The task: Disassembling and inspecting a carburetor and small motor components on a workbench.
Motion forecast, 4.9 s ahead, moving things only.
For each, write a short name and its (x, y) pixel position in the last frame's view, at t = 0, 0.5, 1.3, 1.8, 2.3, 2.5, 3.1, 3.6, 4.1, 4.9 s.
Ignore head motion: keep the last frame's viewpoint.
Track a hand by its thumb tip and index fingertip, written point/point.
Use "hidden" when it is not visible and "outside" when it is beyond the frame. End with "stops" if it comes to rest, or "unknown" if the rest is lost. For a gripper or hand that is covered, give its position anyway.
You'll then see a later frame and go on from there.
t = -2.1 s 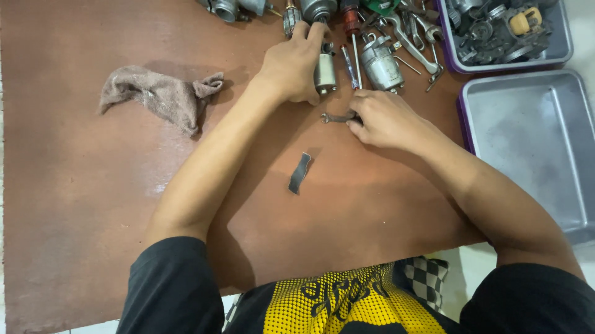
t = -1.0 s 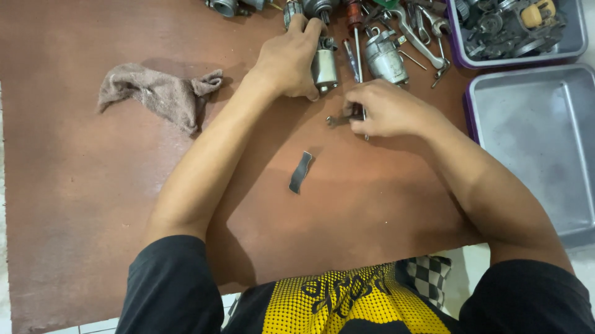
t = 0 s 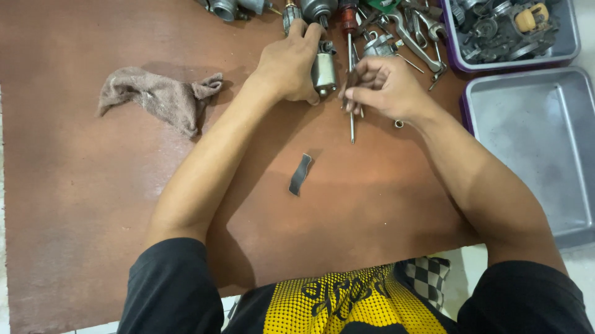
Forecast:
silver cylindrical starter motor: (324, 71) (324, 71) (330, 63) (338, 11) outside outside outside (339, 6) (345, 24) (340, 15)
small open-end wrench: (351, 85) (367, 31) outside outside outside (409, 8) (399, 12) (398, 16) (401, 33) outside
left hand: (308, 102)/(317, 33) (323, 100)/(314, 35) (330, 90)/(324, 31) (354, 44)/outside (345, 9)/outside outside (348, 16)/outside (348, 29)/outside (349, 55)/outside (344, 34)/outside
right hand: (350, 95)/(350, 85) (365, 38)/(367, 24) outside outside outside outside (377, 16)/(374, 4) (381, 26)/(376, 15) (379, 48)/(376, 35) outside

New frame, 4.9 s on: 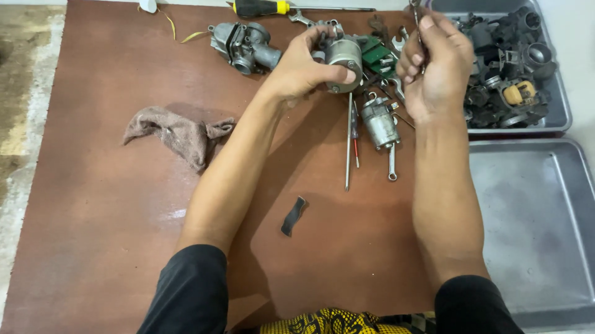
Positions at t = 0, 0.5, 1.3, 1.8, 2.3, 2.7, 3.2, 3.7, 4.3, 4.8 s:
silver cylindrical starter motor: (342, 61) (341, 58) (337, 50) (334, 55) (343, 75) (347, 85) (340, 80) (338, 88) (329, 97) (322, 104)
small open-end wrench: (419, 33) (401, 32) (385, 43) (382, 45) (378, 40) (377, 44) (375, 74) (364, 81) (351, 90) (342, 104)
left hand: (345, 76)/(341, 36) (345, 73)/(341, 33) (340, 60)/(332, 26) (336, 64)/(324, 34) (349, 92)/(337, 52) (352, 98)/(340, 63) (347, 91)/(332, 58) (340, 85)/(340, 75) (330, 85)/(335, 97) (323, 83)/(330, 110)
right hand: (425, 25)/(416, 11) (400, 33)/(412, 18) (378, 43)/(393, 36) (373, 47)/(387, 39) (368, 51)/(376, 16) (379, 54)/(372, 33) (356, 80)/(361, 68) (356, 82)/(349, 72) (335, 116)/(322, 78) (315, 119)/(320, 83)

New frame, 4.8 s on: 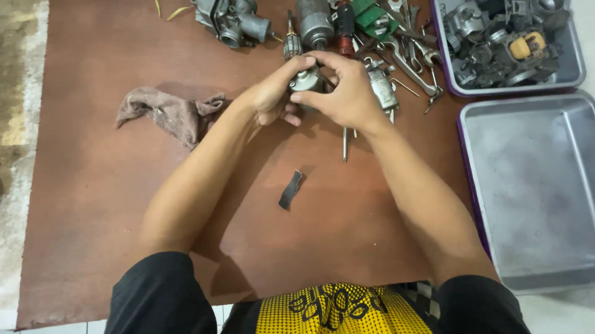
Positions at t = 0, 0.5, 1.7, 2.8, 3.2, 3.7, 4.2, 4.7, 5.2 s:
silver cylindrical starter motor: (307, 83) (309, 83) (306, 85) (306, 93) (307, 93) (311, 98) (316, 100) stops
small open-end wrench: (328, 82) (326, 89) (365, 104) (353, 94) (345, 95) (338, 97) (343, 103) (351, 88) (367, 76)
left hand: (306, 58)/(317, 88) (314, 78)/(323, 91) (300, 66)/(311, 88) (309, 83)/(317, 95) (296, 69)/(317, 87) (303, 75)/(316, 97) (313, 86)/(322, 89) (318, 91)/(321, 88) (313, 85)/(322, 91)
right hand: (299, 101)/(302, 59) (299, 103)/(312, 60) (355, 108)/(354, 95) (352, 100)/(350, 89) (343, 100)/(341, 87) (335, 102)/(334, 89) (339, 108)/(338, 98) (353, 95)/(344, 85) (372, 83)/(363, 72)

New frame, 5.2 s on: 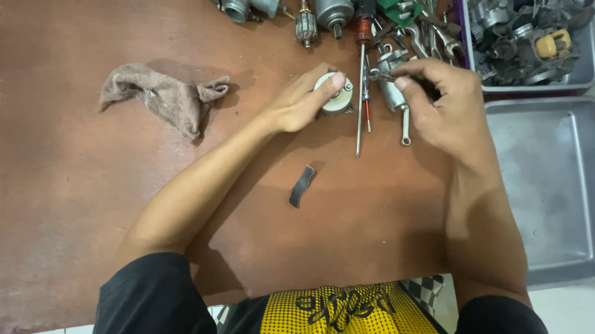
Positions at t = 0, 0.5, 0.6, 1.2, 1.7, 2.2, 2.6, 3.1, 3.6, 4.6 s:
small open-end wrench: (405, 78) (382, 101) (382, 101) (386, 85) (360, 108) (356, 130) stops
long steel wrench: (451, 55) (451, 55) (451, 55) (451, 55) (451, 55) (451, 55) (451, 55) (462, 69) (470, 74) (444, 94)
left hand: (336, 79)/(339, 81) (342, 79)/(342, 81) (343, 79)/(343, 81) (340, 84)/(339, 80) (337, 74)/(340, 84) (339, 75)/(341, 85) (342, 78)/(342, 84) (340, 77)/(341, 83) (339, 76)/(340, 86) (323, 59)/(335, 87)
right hand: (404, 84)/(396, 70) (381, 101)/(374, 93) (380, 102)/(371, 94) (390, 88)/(377, 79) (364, 112)/(367, 107) (427, 93)/(433, 93) (455, 99)/(459, 105) (453, 94)/(469, 95) (467, 98)/(479, 102) (464, 46)/(474, 46)

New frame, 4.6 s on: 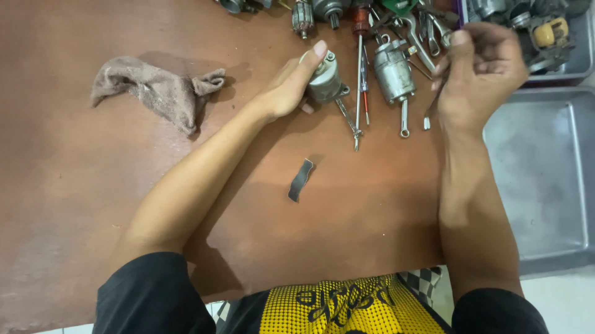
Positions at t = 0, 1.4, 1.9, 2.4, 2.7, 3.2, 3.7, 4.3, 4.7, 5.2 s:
silver cylindrical starter motor: (323, 77) (330, 80) (335, 84) (340, 92) (345, 104) (342, 97) (339, 94) (324, 86) stops
long steel wrench: (441, 82) (443, 50) (436, 24) (452, 21) (445, 9) (424, 30) (420, 35) (427, 53) (434, 51) (434, 51)
left hand: (316, 47)/(330, 77) (332, 58)/(336, 78) (339, 70)/(331, 78) (351, 89)/(338, 72) (354, 107)/(344, 74) (350, 96)/(343, 71) (342, 92)/(343, 70) (315, 65)/(336, 66) stops
right hand: (461, 33)/(471, 32) (361, 71)/(355, 58) (376, 76)/(362, 63) (435, 23)/outside (434, 14)/outside (417, 36)/(418, 21) (421, 43)/(414, 31) (431, 48)/(422, 31) (407, 13)/outside outside

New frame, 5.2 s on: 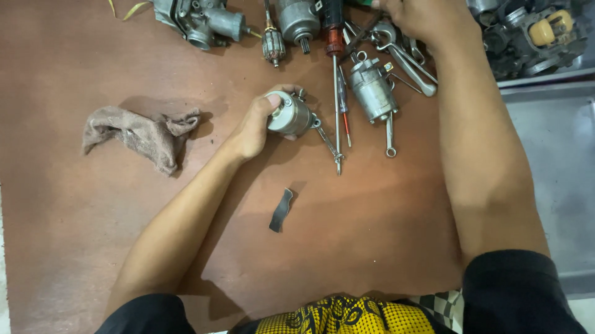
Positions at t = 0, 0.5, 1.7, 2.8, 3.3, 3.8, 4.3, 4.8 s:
silver cylindrical starter motor: (291, 114) (291, 114) (285, 109) (263, 94) (264, 99) (276, 109) (283, 115) (263, 91)
small open-end wrench: (328, 142) (328, 142) (328, 142) (310, 134) (300, 136) (306, 109) (302, 118) (288, 135)
left hand: (274, 97)/(302, 93) (275, 98)/(302, 95) (259, 85)/(295, 90) (212, 75)/(278, 76) (216, 73)/(285, 91) (235, 74)/(279, 85) (258, 75)/(279, 81) (224, 66)/(262, 68)
right hand: (382, 2)/(396, 1) (380, 14)/(370, 4) (332, 45)/(346, 28) (319, 142)/(326, 138) (306, 144)/(309, 137) (313, 114)/(304, 112) (303, 112)/(299, 105) (291, 135)/(287, 139)

